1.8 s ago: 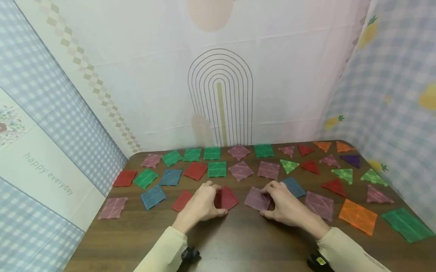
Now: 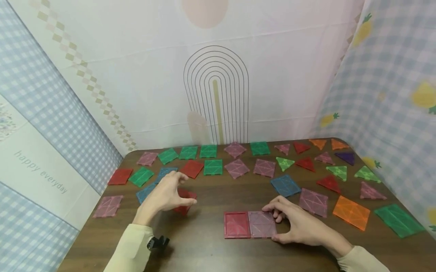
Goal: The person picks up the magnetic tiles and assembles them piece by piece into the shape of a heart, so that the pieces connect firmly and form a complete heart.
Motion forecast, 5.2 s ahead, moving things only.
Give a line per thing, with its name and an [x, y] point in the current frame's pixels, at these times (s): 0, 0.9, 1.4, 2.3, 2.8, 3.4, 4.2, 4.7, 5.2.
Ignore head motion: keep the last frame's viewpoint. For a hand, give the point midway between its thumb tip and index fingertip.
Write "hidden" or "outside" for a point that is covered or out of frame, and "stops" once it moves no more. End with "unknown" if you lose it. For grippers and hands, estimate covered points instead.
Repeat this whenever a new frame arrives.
red square magnetic tile: [185, 201] [197, 199] [222, 199] [232, 203] stops
blue square magnetic tile: [285, 186] [285, 186] [285, 186] [285, 186] [285, 186] [283, 187] [261, 199] [255, 204] [257, 205]
left hand: [194, 190] [193, 201] [218, 199] [226, 201] [227, 203] stops
right hand: [267, 222] [268, 222] [265, 222] [264, 222] [275, 200] [283, 189] [269, 196] [263, 200] [289, 189]

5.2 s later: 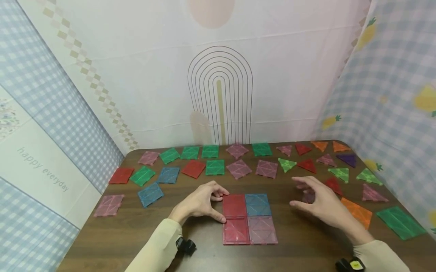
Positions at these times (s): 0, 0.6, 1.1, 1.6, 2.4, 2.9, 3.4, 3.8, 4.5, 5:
pink square magnetic tile: [310, 199] [314, 202] [297, 198] [279, 198] [277, 200] stops
pink square magnetic tile: [238, 168] [238, 168] [238, 168] [238, 168] [238, 168] [238, 168] [239, 169] [240, 170] [253, 181] [261, 189]
left hand: [229, 207] [229, 207] [230, 207] [230, 207] [232, 209] [235, 186] [238, 170] [238, 173] [247, 182] [255, 186]
right hand: [292, 190] [309, 201] [294, 198] [280, 195] [277, 201] stops

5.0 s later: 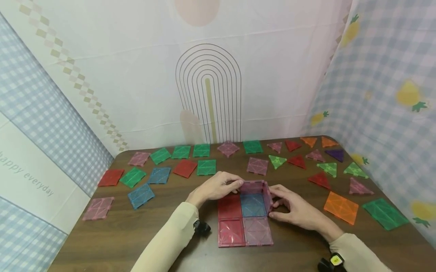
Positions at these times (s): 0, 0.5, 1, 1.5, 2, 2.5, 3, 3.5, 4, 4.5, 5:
green square magnetic tile: [206, 167] [206, 167] [206, 167] [209, 172] [213, 183] [212, 185] [223, 181] [228, 187] stops
pink square magnetic tile: [257, 165] [257, 165] [257, 165] [257, 165] [257, 165] [257, 165] [257, 165] [257, 165] [257, 165] [257, 165] [266, 173]
left hand: [245, 184] [244, 180] [208, 165] [213, 176] [216, 185] [213, 185] [220, 182] [222, 195] [220, 200] stops
right hand: [266, 201] [267, 198] [267, 197] [267, 197] [267, 197] [267, 197] [267, 197] [268, 197] [269, 178] [267, 174] [273, 183]

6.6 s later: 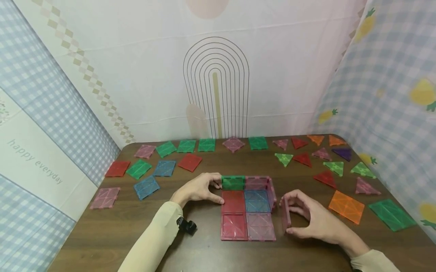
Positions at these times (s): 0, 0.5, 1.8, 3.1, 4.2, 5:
red square magnetic tile: [234, 227] [234, 227] [234, 227] [234, 227] [234, 227] [244, 224]
pink square magnetic tile: [260, 227] [260, 227] [260, 227] [260, 227] [260, 227] [270, 224]
red square magnetic tile: [234, 201] [234, 201] [234, 201] [234, 201] [234, 201] [243, 199]
blue square magnetic tile: [257, 201] [257, 201] [257, 201] [257, 201] [257, 201] [265, 198]
pink square magnetic tile: [272, 194] [272, 194] [272, 194] [272, 194] [272, 194] [281, 192]
pink square magnetic tile: [286, 214] [279, 218] [278, 219] [278, 219] [279, 217] [288, 218]
red square magnetic tile: [189, 162] [189, 162] [190, 163] [209, 191] [222, 193] [230, 193]
left hand: [224, 195] [224, 195] [194, 163] [212, 192] [223, 195] [221, 184]
right hand: [286, 213] [281, 221] [277, 213] [277, 213] [278, 211] [285, 209]

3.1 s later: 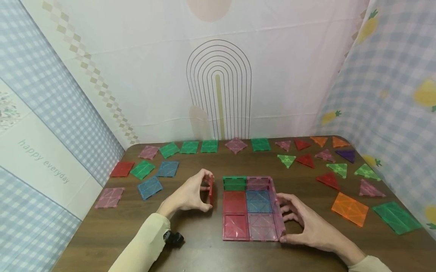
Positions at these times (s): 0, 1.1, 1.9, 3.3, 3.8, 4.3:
red square magnetic tile: [236, 227] [236, 227] [246, 225] stops
pink square magnetic tile: [262, 227] [262, 227] [272, 225] stops
red square magnetic tile: [235, 202] [235, 202] [245, 200] stops
pink square magnetic tile: [273, 193] [273, 193] [283, 193] stops
pink square magnetic tile: [280, 220] [281, 218] [290, 219] stops
red square magnetic tile: [211, 191] [224, 194] [232, 194] stops
pink square magnetic tile: [236, 145] [236, 145] [236, 145] [236, 145] [236, 151] [222, 168]
left hand: [214, 192] [225, 196] [223, 185] [236, 155] [235, 161] [222, 177]
right hand: [279, 214] [280, 212] [287, 210] [287, 209] unknown

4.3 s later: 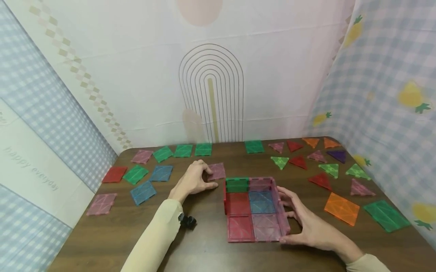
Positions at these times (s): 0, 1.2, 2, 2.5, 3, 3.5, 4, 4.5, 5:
red square magnetic tile: [241, 228] [241, 228] [238, 224] [226, 215] [217, 210] stops
pink square magnetic tile: [266, 227] [266, 227] [262, 223] [248, 212] [238, 207] stops
red square magnetic tile: [239, 203] [239, 203] [236, 200] [223, 193] [213, 190] stops
blue square magnetic tile: [262, 202] [262, 202] [257, 199] [244, 190] [235, 186] stops
pink square magnetic tile: [277, 194] [277, 194] [271, 191] [256, 182] [245, 178] stops
pink square magnetic tile: [260, 184] [260, 184] [256, 181] [242, 174] [231, 170] stops
green square magnetic tile: [237, 184] [237, 184] [233, 182] [221, 176] [210, 173] stops
pink square magnetic tile: [284, 220] [280, 216] [278, 215] [263, 204] [251, 199] stops
red square magnetic tile: [226, 197] [226, 197] [223, 193] [210, 187] [200, 184] stops
pink square magnetic tile: [216, 171] [211, 210] [223, 218] [211, 210] [202, 205] stops
green square magnetic tile: [254, 147] [254, 147] [254, 147] [254, 147] [254, 147] [254, 147] [254, 147] [255, 151] [258, 176]
left hand: [216, 180] [213, 210] [224, 218] [212, 203] [202, 195] stops
right hand: [280, 211] [278, 209] [275, 209] [260, 200] [249, 195] [257, 177] [254, 155] [252, 163] [262, 176]

